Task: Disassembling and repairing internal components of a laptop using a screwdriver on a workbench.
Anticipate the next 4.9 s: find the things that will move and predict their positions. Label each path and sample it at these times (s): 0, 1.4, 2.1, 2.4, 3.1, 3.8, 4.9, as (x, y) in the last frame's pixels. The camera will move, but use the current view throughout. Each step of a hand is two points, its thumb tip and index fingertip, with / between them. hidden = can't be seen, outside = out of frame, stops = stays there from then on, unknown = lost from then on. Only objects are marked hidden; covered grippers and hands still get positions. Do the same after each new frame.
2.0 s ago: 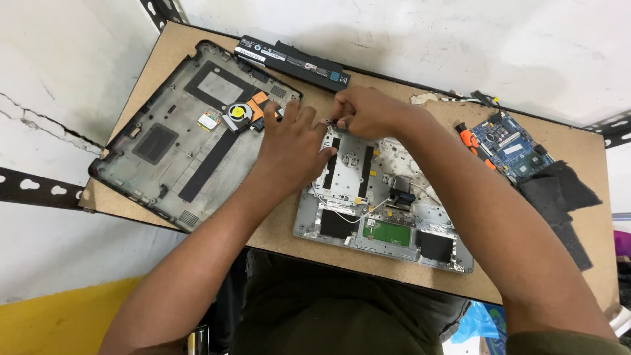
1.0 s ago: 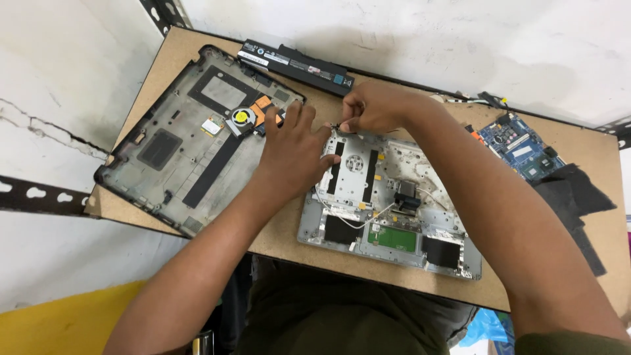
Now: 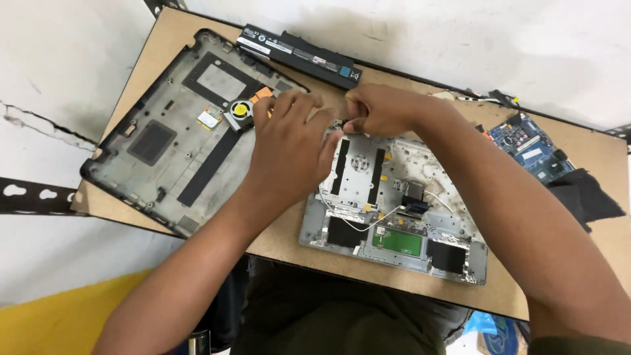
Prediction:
orange and black screwdriver: (483, 134) (496, 145) (547, 148) (552, 154) (541, 156) (534, 158) (543, 160)
left hand: (344, 132)/(332, 115) (365, 142)/(365, 131) (367, 144)/(364, 135) (371, 144)/(369, 137) (372, 142)/(368, 138) (472, 207)/(470, 189) (498, 209)/(499, 205)
right hand: (349, 130)/(354, 125) (491, 146)/(497, 137) (555, 130)/(567, 109) (565, 133)/(578, 107) (550, 139)/(563, 114) (550, 140)/(563, 109) (570, 148)/(589, 117)

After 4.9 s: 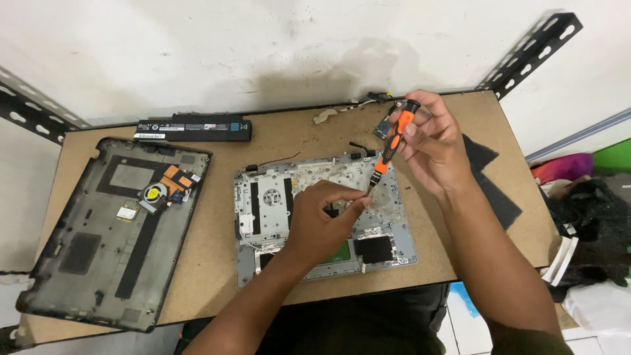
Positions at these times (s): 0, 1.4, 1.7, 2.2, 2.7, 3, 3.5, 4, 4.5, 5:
orange and black screwdriver: (392, 144) (383, 149) (367, 149) (279, 138) (235, 136) (229, 144) (229, 147) (225, 150) (225, 152) (219, 155)
left hand: (366, 199)/(368, 195) (349, 194)/(347, 190) (334, 190)/(334, 186) (272, 169)/(274, 165) (244, 165)/(244, 161) (241, 171)/(242, 166) (237, 173)/(240, 168) (235, 177)/(240, 171) (237, 171)/(241, 167) (235, 165)/(241, 162)
right hand: (405, 127)/(410, 98) (391, 138)/(413, 103) (371, 146)/(394, 104) (272, 136)/(283, 97) (225, 139)/(222, 108) (217, 144)/(208, 116) (217, 148)/(208, 118) (212, 150)/(202, 122) (214, 151)/(201, 123) (215, 148)/(199, 128)

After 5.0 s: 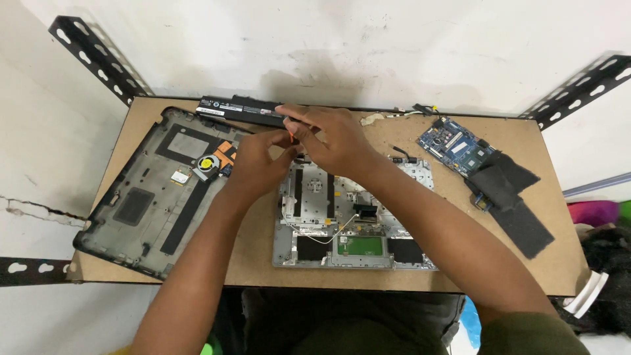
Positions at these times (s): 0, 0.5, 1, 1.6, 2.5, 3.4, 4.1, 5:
left hand: (298, 146)/(302, 145) (300, 147)/(301, 144) (302, 143)/(293, 141) (301, 135)/(293, 133) (296, 143)/(303, 141) (294, 142)/(298, 142) (303, 144)/(290, 143) (294, 143)/(299, 146)
right hand: (293, 125)/(280, 105) (295, 130)/(279, 104) (287, 133)/(270, 113) (298, 121)/(280, 102) (295, 128)/(278, 109) (290, 124)/(276, 105) (292, 125)/(277, 104) (288, 129)/(272, 111)

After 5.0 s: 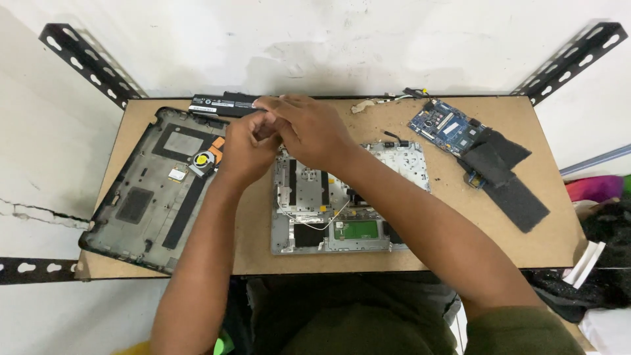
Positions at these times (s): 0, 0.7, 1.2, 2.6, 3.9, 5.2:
orange and black screwdriver: (273, 128) (278, 128) (278, 127) (291, 118) (284, 121) (289, 119)
left hand: (283, 132)/(287, 134) (292, 131)/(290, 124) (287, 130)/(284, 134) (288, 130)/(287, 133) (285, 131)/(273, 138) (293, 134)/(291, 143)
right hand: (273, 117)/(257, 101) (279, 114)/(263, 97) (278, 115)/(260, 98) (276, 108)/(287, 113) stops

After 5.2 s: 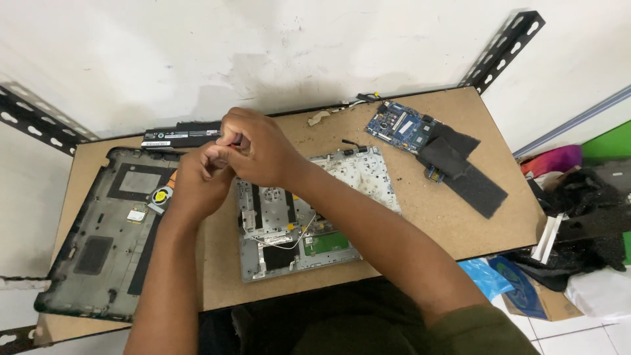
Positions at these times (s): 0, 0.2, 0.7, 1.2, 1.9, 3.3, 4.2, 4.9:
orange and black screwdriver: (233, 148) (232, 146) (234, 144) (235, 144) (235, 142) (422, 149) (426, 165) (423, 171)
left hand: (242, 161)/(241, 170) (233, 160)/(226, 171) (232, 156)/(227, 167) (239, 156)/(227, 161) (237, 156)/(234, 157) (249, 162)/(245, 160) (163, 197)/(161, 185) (169, 207)/(161, 193)
right hand: (210, 146)/(225, 146) (208, 148)/(223, 144) (212, 142)/(224, 141) (215, 144)/(228, 144) (211, 144)/(225, 142) (444, 118)/(455, 119) (441, 124)/(448, 130) (434, 131)/(439, 134)

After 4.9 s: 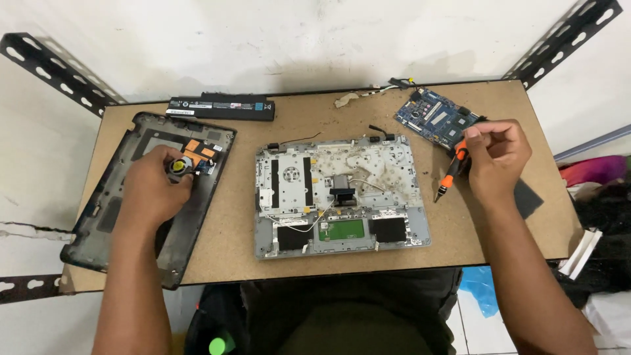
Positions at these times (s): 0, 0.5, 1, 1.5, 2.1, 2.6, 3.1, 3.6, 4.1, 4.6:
cooling fan with copper heatsink: (188, 162) (226, 162) (280, 177) (287, 180) (290, 181) (292, 181) (293, 181) (293, 183) (296, 182) (296, 170)
left hand: (188, 178)/(181, 163) (237, 177)/(215, 171) (289, 193)/(273, 184) (305, 191)/(284, 188) (307, 190)/(284, 188) (309, 191)/(286, 184) (307, 195)/(288, 185) (306, 202)/(289, 185) (313, 187)/(297, 172) (367, 183)/(357, 172)
right hand: (472, 126)/(477, 130) (464, 127)/(466, 132) (457, 133)/(461, 132) (455, 133)/(460, 132) (457, 133)/(461, 131) (457, 133)/(461, 132) (457, 134)/(461, 131) (455, 134)/(460, 132) (458, 134)/(462, 132) (479, 121)/(486, 114)

